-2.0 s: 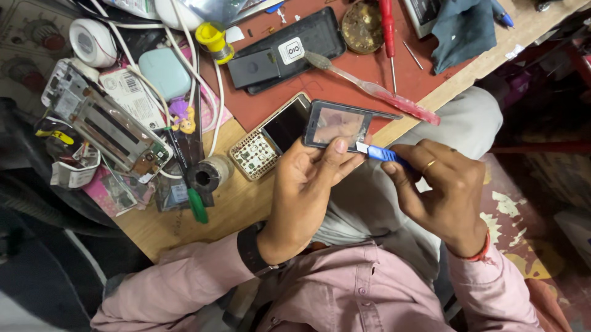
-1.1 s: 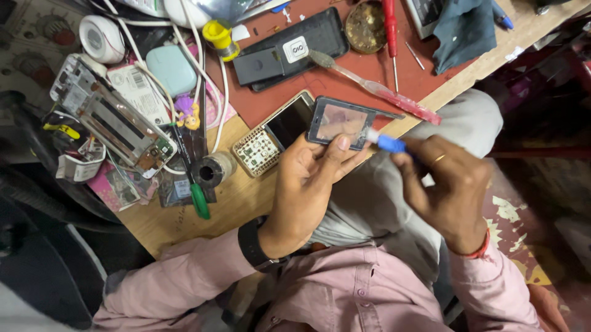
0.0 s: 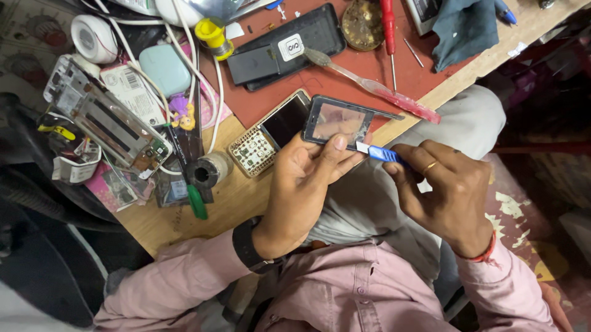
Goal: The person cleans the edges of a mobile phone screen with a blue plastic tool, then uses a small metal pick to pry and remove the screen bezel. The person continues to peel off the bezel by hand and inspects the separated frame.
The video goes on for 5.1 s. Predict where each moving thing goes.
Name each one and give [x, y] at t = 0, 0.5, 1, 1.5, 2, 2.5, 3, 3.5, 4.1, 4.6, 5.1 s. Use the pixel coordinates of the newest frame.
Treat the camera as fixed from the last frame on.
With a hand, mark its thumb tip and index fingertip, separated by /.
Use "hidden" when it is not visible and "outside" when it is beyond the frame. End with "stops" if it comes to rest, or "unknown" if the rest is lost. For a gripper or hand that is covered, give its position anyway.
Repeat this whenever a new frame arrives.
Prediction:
black phone screen bezel with clear window: [337, 123] [302, 168] [308, 177] [323, 161] [315, 169] [292, 188] [295, 183] [251, 181] [255, 197] [259, 223] [259, 224]
blue utility knife: [403, 160] [374, 191] [390, 188] [399, 188] [397, 191] [376, 206] [372, 213] [331, 193] [340, 208] [342, 247] [352, 239]
pink toothbrush: [372, 87] [372, 87] [345, 140] [355, 129] [360, 101] stops
left hand: [340, 139]/[353, 128] [299, 189]/[315, 172] [305, 198]/[327, 181] [323, 184]/[341, 167] [318, 191]/[337, 177] [292, 211]/[313, 190] [294, 204]/[315, 186] [250, 201]/[272, 186] [255, 219]/[277, 203] [256, 249]/[280, 228] [259, 250]/[285, 225]
right hand: [393, 156]/[398, 146] [365, 196]/[380, 202] [378, 194]/[391, 187] [394, 188]/[397, 180] [398, 189]/[402, 181] [372, 213]/[375, 205] [373, 209]/[377, 201] [327, 198]/[330, 193] [336, 215]/[339, 206] [337, 249]/[338, 240] [349, 240]/[353, 232]

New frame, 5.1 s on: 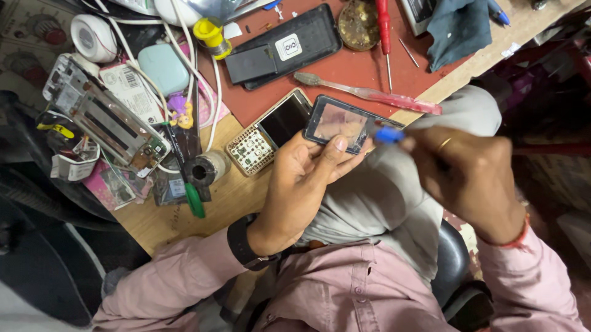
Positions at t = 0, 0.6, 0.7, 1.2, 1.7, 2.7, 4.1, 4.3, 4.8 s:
black phone screen bezel with clear window: [339, 124] [382, 128] [394, 125] [342, 123] [282, 163] [407, 35] outside outside outside
blue utility knife: [407, 139] [456, 142] [469, 142] [433, 153] [362, 186] [458, 61] outside stops
gold keypad phone body: [270, 132] [270, 132] [270, 132] [270, 132] [249, 151] [319, 88] hidden hidden hidden
left hand: [341, 141]/[357, 128] [385, 145]/[400, 131] [392, 143]/[406, 132] [343, 143]/[363, 129] [279, 180]/[291, 168] [408, 44]/[410, 39] outside outside outside
right hand: [405, 141]/[409, 134] [450, 146]/[455, 136] [460, 147]/[465, 137] [443, 175]/[424, 146] [359, 189]/[362, 182] [460, 64]/[460, 54] outside outside outside

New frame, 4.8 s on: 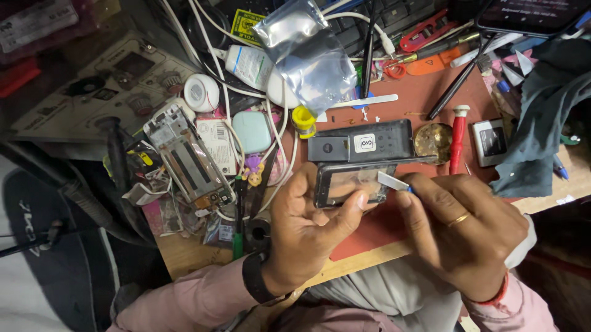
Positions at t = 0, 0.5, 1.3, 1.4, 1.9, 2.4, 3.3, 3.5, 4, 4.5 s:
black phone screen bezel with clear window: [355, 184] [351, 173] [440, 250] [450, 252] [469, 259] [472, 266] [481, 280] [488, 280] [494, 280] [501, 282]
blue utility knife: [412, 190] [449, 186] [559, 280] [572, 291] [583, 300] [589, 288] outside outside outside outside
pink toothbrush: [348, 184] [348, 184] [348, 184] [348, 184] [348, 184] [508, 254] [536, 267] stops
left hand: [358, 200]/[342, 189] [359, 189]/[351, 165] [431, 247]/[450, 218] [441, 250]/[459, 222] [457, 255]/[476, 231] [461, 262]/[482, 238] [463, 283]/[498, 260] [480, 307]/[491, 272] [472, 307]/[493, 273] [481, 307]/[499, 271]
right hand: [401, 193]/[413, 177] [469, 183]/[461, 169] [470, 265]/[469, 258] [476, 265]/[475, 259] [481, 283]/[484, 274] [493, 282]/[494, 272] [505, 290]/[507, 288] [509, 289]/[511, 289] [517, 293]/[513, 291] [525, 294]/[518, 290]

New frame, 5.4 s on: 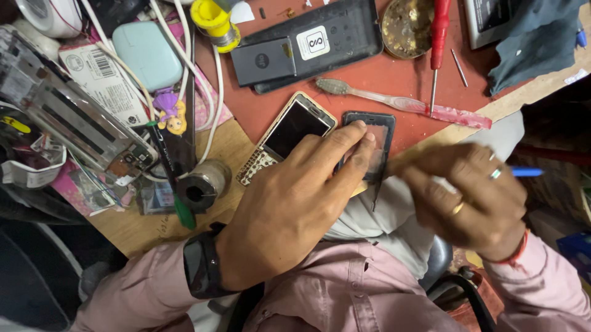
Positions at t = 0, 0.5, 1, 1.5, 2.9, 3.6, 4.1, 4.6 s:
black phone screen bezel with clear window: [371, 148] [374, 146] [376, 148] [377, 148] [377, 148] [378, 148] [376, 160] [371, 176]
blue utility knife: [519, 172] [549, 196] [555, 190] [558, 183] [541, 189] [500, 174] [478, 165] [420, 210]
left hand: [358, 189]/[369, 135] [361, 187]/[369, 133] [363, 188]/[374, 134] [353, 185]/[373, 137] [353, 185]/[373, 137] [356, 183]/[374, 136] [364, 185]/[376, 144] [371, 213]/[376, 156]
right hand: [412, 169]/[404, 161] [421, 162]/[405, 145] [421, 160]/[404, 145] [422, 163]/[408, 146] [423, 175]/[405, 159] [418, 178]/[407, 159] [480, 167]/[494, 162] [404, 213]/[404, 198]

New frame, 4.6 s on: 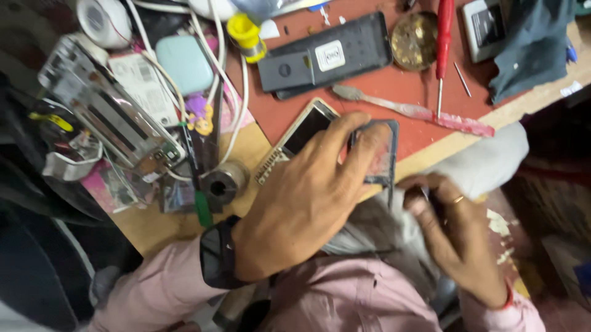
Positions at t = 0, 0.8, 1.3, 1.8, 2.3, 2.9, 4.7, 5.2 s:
black phone screen bezel with clear window: [377, 152] [382, 237] [393, 233] [402, 235] [406, 239] [407, 214] [394, 207] [418, 226]
blue utility knife: [427, 194] [429, 233] [582, 46] [585, 66] [581, 150] stops
blue-grey cleaning cloth: [533, 50] [533, 50] [533, 50] [533, 50] [533, 50] [527, 65] [500, 303] [486, 299]
left hand: [376, 193]/[381, 128] [387, 282]/[406, 209] [400, 265]/[414, 218] [406, 252]/[420, 217] [418, 255]/[425, 224] [397, 224]/[413, 203] [377, 228]/[397, 186] [403, 246]/[418, 215]
right hand: [410, 203]/[409, 188] [401, 236]/[400, 222] [584, 68]/[563, 62] [550, 125]/[559, 115] [440, 241]/[456, 223] [565, 97]/outside [506, 287]/[509, 272] [576, 323]/outside

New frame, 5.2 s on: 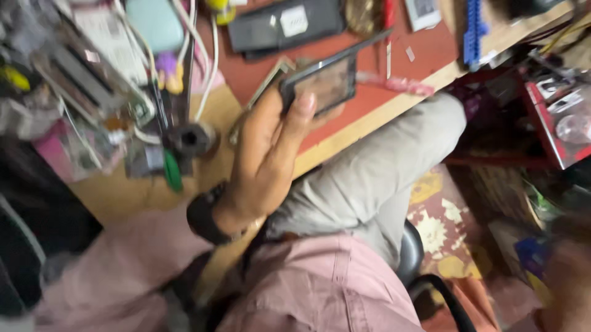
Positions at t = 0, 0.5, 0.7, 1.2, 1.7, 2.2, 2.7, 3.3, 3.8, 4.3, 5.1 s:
black phone screen bezel with clear window: [321, 86] [331, 107] [338, 117] [354, 125] [351, 112] [347, 104] [356, 126] [356, 137] [354, 134] [347, 134] [337, 109]
blue-grey cleaning cloth: [423, 243] [415, 246] [412, 247] [368, 132] [459, 90] [419, 18] stops
left hand: [303, 103]/[325, 83] [315, 119]/[336, 101] [326, 129]/[342, 99] [329, 117]/[355, 100] [319, 104]/[346, 78] [315, 90]/[340, 72] [359, 134]/[349, 108] [362, 144]/[351, 121] [361, 144]/[347, 130] [353, 141]/[338, 131] [347, 119]/[325, 105]
right hand: [500, 230]/[512, 214] [513, 255]/[525, 238] [445, 253]/[437, 239] [377, 156]/[391, 141] [471, 59]/[499, 56] [409, 121]/[414, 115] [396, 130]/[401, 124] [381, 141]/[428, 123] [382, 137]/[442, 128] [378, 130]/[434, 136] [373, 106]/[432, 119]

